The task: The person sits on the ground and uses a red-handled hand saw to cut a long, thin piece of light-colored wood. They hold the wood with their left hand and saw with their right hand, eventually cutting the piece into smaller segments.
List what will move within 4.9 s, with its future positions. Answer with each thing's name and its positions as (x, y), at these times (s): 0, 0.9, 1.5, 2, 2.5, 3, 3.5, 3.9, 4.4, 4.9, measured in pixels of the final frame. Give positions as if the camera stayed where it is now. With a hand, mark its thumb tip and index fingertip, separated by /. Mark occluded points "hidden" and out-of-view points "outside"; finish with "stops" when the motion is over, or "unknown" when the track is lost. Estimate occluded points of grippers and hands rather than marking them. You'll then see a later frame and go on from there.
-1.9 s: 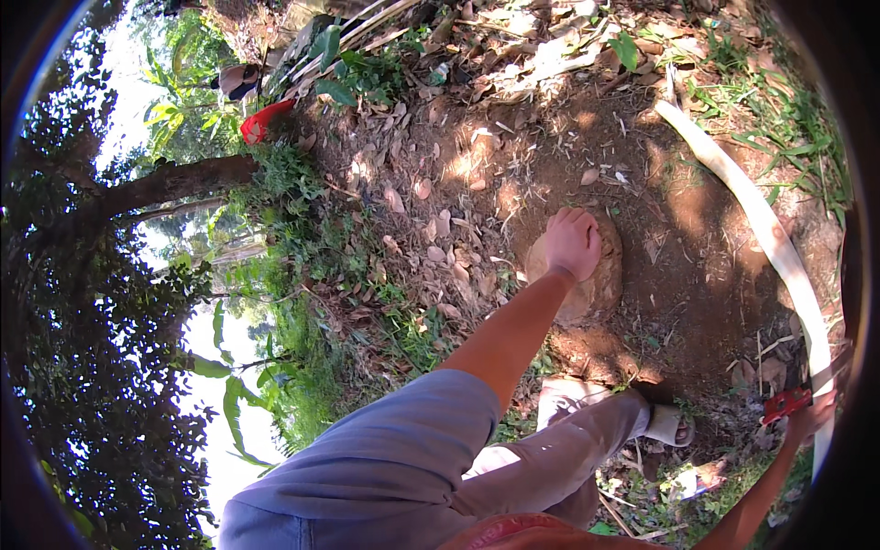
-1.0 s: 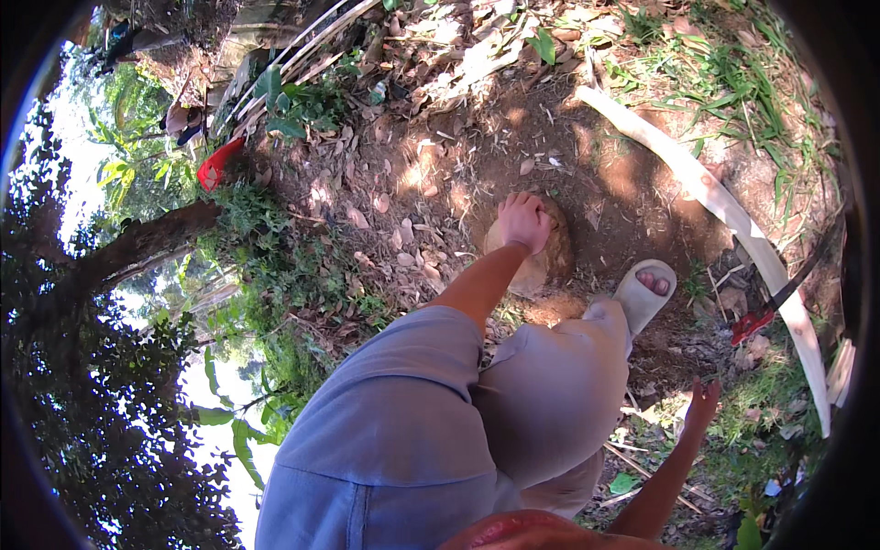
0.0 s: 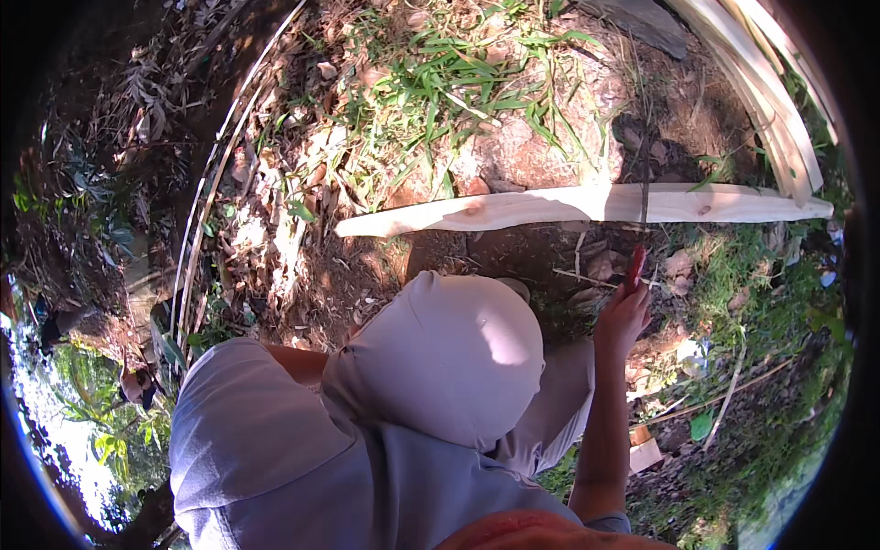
red-handled hand saw: (643, 213) (663, 209) (443, 325) (379, 353) (389, 301) (380, 292) (389, 309) (393, 400) (385, 397) (378, 305)
long pale wooden strip: (577, 203) (504, 181) (338, 363) (336, 354) (348, 312) (398, 259) (391, 256) (394, 256) (392, 249) (396, 243)
left hand: (383, 346)/(378, 328) (373, 200)/(374, 171) (222, 369)/(216, 342) (259, 388)/(250, 368) (282, 340)/(266, 305) (390, 286)/(381, 260) (387, 289)/(381, 265) (387, 289)/(383, 265) (386, 281)/(383, 253) (392, 269)/(391, 246)
right hand: (624, 289)/(638, 283) (646, 272)/(647, 266) (467, 396)/(474, 388) (427, 409)/(433, 402) (430, 357)/(440, 353) (394, 331)/(408, 295) (431, 366)/(444, 339) (451, 454)/(467, 430) (442, 445)/(458, 422) (411, 356)/(426, 325)

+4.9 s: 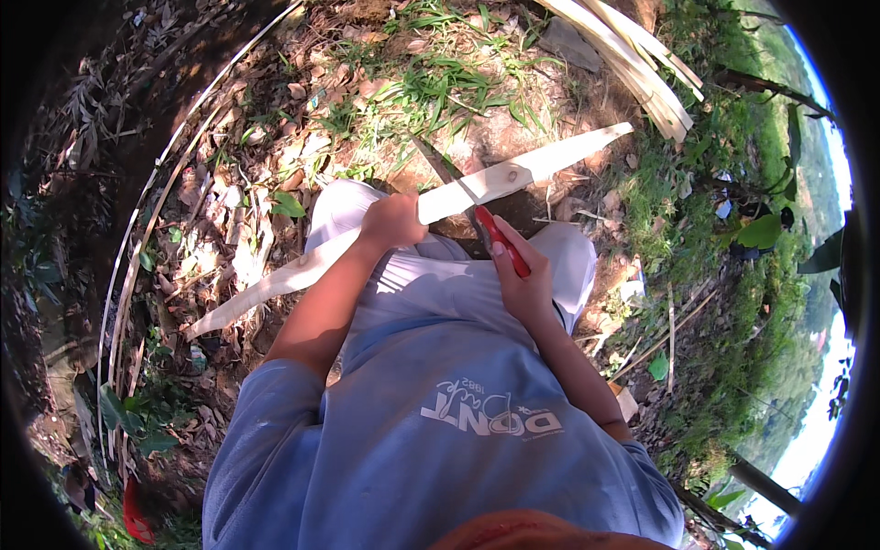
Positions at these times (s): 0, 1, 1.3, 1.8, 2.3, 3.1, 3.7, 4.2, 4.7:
red-handled hand saw: (472, 199) (436, 201) (448, 193) (445, 197) (446, 196) (455, 182) (440, 168) (448, 195) (494, 256)
long pale wooden strip: (399, 220) (404, 228) (412, 222) (420, 227) (418, 224) (428, 215) (398, 204) (387, 210) (387, 211)
left hand: (418, 225)/(411, 209) (401, 255)/(387, 233) (406, 248)/(392, 228) (408, 258)/(390, 238) (403, 257)/(390, 237) (408, 247)/(395, 228) (396, 220)/(387, 205) (402, 220)/(391, 204) (404, 223)/(396, 205)
right hand: (496, 245)/(498, 221) (465, 251)/(468, 221) (471, 239)/(473, 212) (480, 242)/(480, 218) (478, 245)/(478, 219) (485, 229)/(485, 205) (474, 198)/(474, 179) (461, 237)/(467, 207) (532, 314)/(533, 284)

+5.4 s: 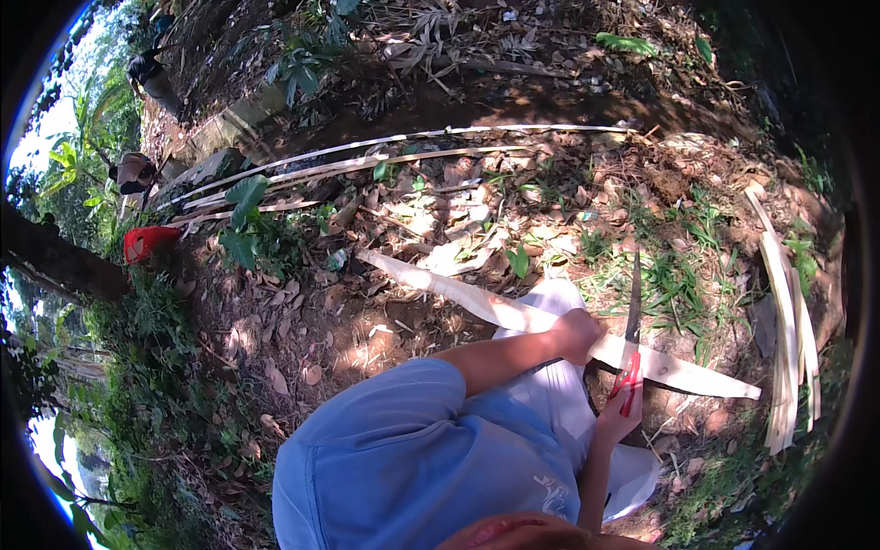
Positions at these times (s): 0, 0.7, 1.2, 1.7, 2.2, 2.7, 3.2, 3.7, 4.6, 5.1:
long pale wooden strip: (564, 331) (570, 329) (572, 328) (568, 328) (568, 328) (570, 327) (574, 331) (572, 332) (564, 338) (546, 340)
left hand: (585, 354)/(598, 331) (594, 355)/(601, 343) (597, 357)/(601, 342) (595, 357)/(595, 345) (592, 358)/(592, 347) (595, 357)/(599, 343) (594, 357)/(595, 345) (594, 359)/(595, 346) (595, 369)/(598, 356) (505, 363)/(497, 357)
right hand: (628, 387)/(639, 375) (638, 373)/(649, 359) (640, 373)/(649, 361) (636, 379)/(645, 368) (633, 382)/(641, 368) (633, 383)/(641, 369) (632, 386)/(637, 375) (632, 387)/(642, 372) (634, 388)/(644, 375) (644, 386)/(653, 372)

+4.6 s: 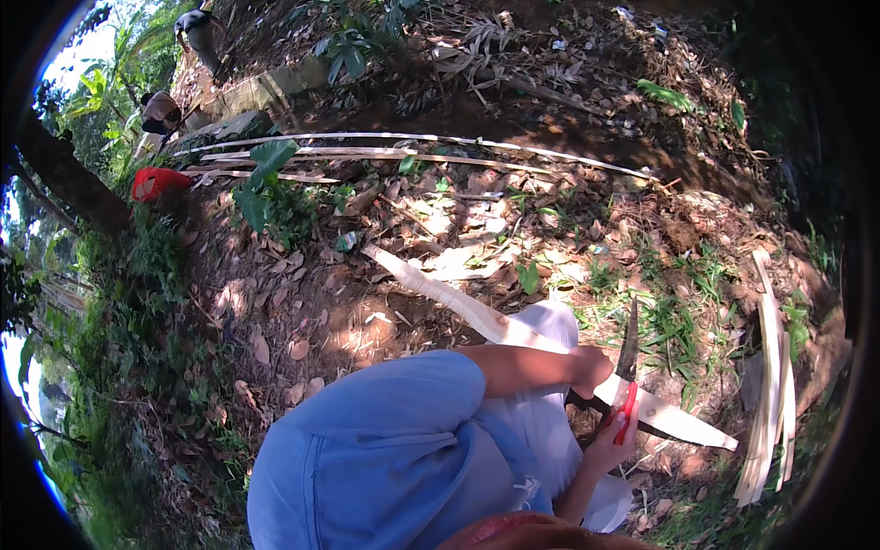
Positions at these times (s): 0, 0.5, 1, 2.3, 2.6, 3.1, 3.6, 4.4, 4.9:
red-handled hand saw: (627, 371) (628, 376) (631, 377) (645, 387) (646, 416) (608, 392) (607, 390) (602, 385) (606, 383)
long pale wooden strip: (557, 359) (539, 357) (539, 357) (550, 377) (535, 401) (513, 363) (533, 364) (555, 367) (561, 366)
left hand: (584, 392)/(588, 381) (501, 369)/(494, 362) (406, 339)/(378, 325) (400, 328)/(380, 312) (395, 325)/(375, 310) (399, 326)/(378, 311) (326, 291)/(313, 288) (511, 310)/(502, 298) (556, 384)/(573, 346)
right hand: (621, 414)/(632, 404) (633, 413)/(641, 402) (640, 416)/(647, 404) (652, 438)/(656, 435) (660, 457)/(657, 456) (611, 433)/(619, 427) (593, 436)/(605, 426) (591, 422)/(602, 413) (590, 422)/(607, 413)

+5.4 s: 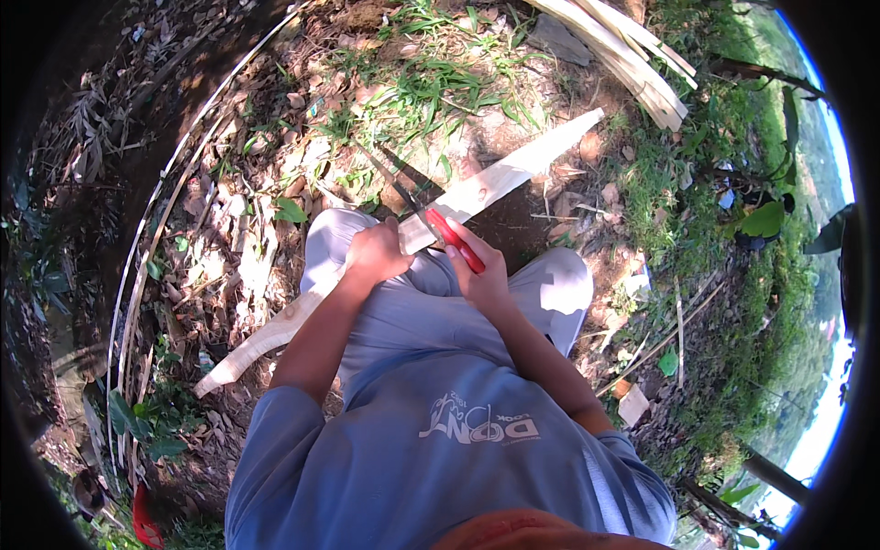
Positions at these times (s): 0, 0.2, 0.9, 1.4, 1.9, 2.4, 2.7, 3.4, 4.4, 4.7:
red-handled hand saw: (421, 213) (419, 209) (440, 194) (437, 186) (441, 190) (484, 251) (417, 174) (499, 266) (448, 201) (506, 278)
long pale wooden strip: (389, 247) (392, 245) (410, 222) (402, 231) (395, 232) (392, 233) stops
left hand: (408, 256)/(390, 234) (405, 255)/(388, 232) (418, 237)/(402, 216) (424, 234)/(406, 214) (422, 230)/(409, 223) (422, 235)/(411, 225) (420, 229)/(410, 223) (420, 233)/(409, 222) (416, 234)/(412, 227) (417, 236)/(414, 230)
right hand: (449, 250)/(452, 221) (438, 247)/(444, 217) (454, 233)/(459, 202) (465, 234)/(470, 209) (471, 251)/(475, 224) (526, 305)/(526, 277) (448, 218)/(446, 194) (548, 325)/(546, 293) (485, 255)/(488, 229) (549, 340)/(550, 307)

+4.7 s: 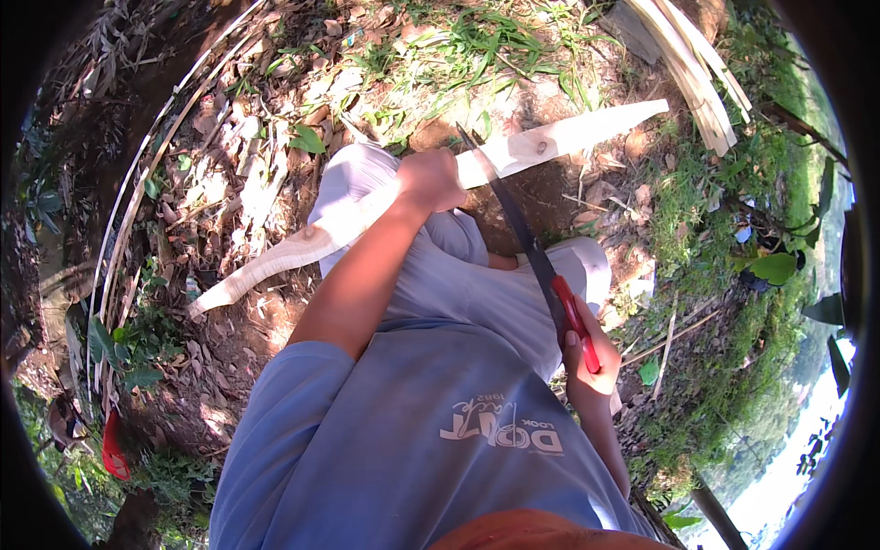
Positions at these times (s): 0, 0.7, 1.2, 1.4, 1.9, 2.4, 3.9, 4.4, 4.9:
red-handled hand saw: (538, 258) (467, 133) (472, 121) (513, 208) (554, 287) (554, 292) (447, 100) (516, 221) (506, 237)
right hand: (568, 335)/(576, 300) (487, 179)/(491, 153) (500, 182)/(504, 159) (551, 279)/(557, 251) (589, 370)/(597, 338) (590, 375)/(603, 339) (467, 139)/(471, 118) (548, 290)/(554, 264) (541, 314)/(547, 277)

